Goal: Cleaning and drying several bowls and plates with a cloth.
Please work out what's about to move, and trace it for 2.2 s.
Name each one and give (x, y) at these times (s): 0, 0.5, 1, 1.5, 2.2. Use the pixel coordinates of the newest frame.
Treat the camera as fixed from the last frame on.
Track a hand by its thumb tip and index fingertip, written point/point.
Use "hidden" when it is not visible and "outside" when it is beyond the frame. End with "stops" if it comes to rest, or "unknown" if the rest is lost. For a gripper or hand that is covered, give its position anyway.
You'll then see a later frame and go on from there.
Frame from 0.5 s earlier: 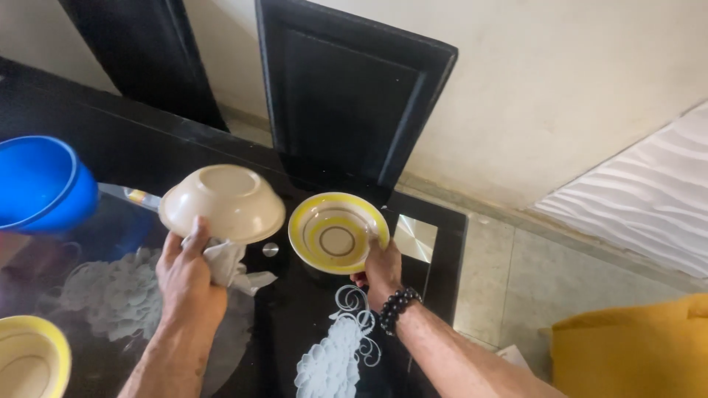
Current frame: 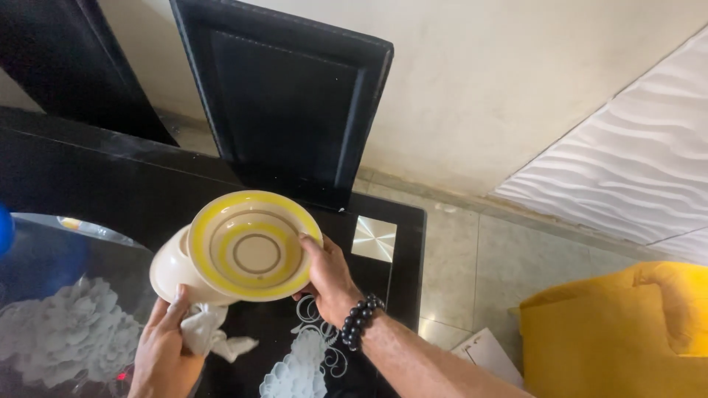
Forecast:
cream bowl with plain exterior: (190, 269) (223, 295) (227, 286) stops
yellow-striped ceramic bowl: (256, 247) (251, 245) (256, 244) (193, 244) (170, 256)
white cloth: (210, 333) (209, 360) (212, 354) (180, 334) (178, 335)
left hand: (197, 302)/(184, 280) (207, 320)/(219, 334) (207, 318)/(195, 330) (163, 281)/(167, 279) (151, 293)/(153, 290)
right hand: (307, 235)/(294, 238) (300, 231)/(288, 238) (302, 230)/(292, 235) (242, 229)/(244, 231) (240, 227)/(244, 239)

